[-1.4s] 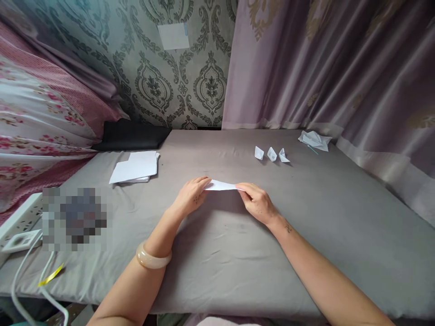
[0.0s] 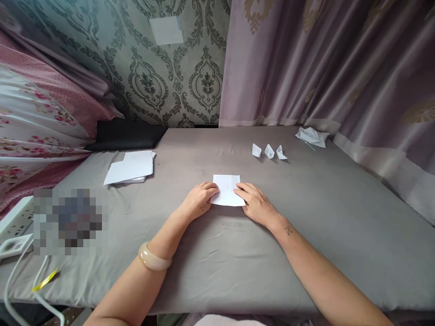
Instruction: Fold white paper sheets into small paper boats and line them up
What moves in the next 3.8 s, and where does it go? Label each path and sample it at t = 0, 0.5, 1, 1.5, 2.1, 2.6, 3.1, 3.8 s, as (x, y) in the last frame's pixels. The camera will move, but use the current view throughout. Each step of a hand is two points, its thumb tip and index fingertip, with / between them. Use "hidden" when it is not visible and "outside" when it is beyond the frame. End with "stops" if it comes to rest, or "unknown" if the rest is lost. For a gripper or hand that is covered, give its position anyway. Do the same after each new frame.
left hand: (208, 199)/(221, 195) (216, 192)/(215, 196) (216, 188)/(211, 193) (226, 197)/(233, 193) (220, 192)/(219, 196) (227, 189)/(230, 189) (225, 183)/(227, 185) (221, 182)/(219, 183)
right hand: (246, 200)/(232, 193) (239, 192)/(235, 193) (240, 186)/(242, 192) (233, 196)/(225, 187) (239, 194)/(234, 189) (242, 185)/(237, 184) (238, 185)/(237, 188) (246, 191)/(230, 184)

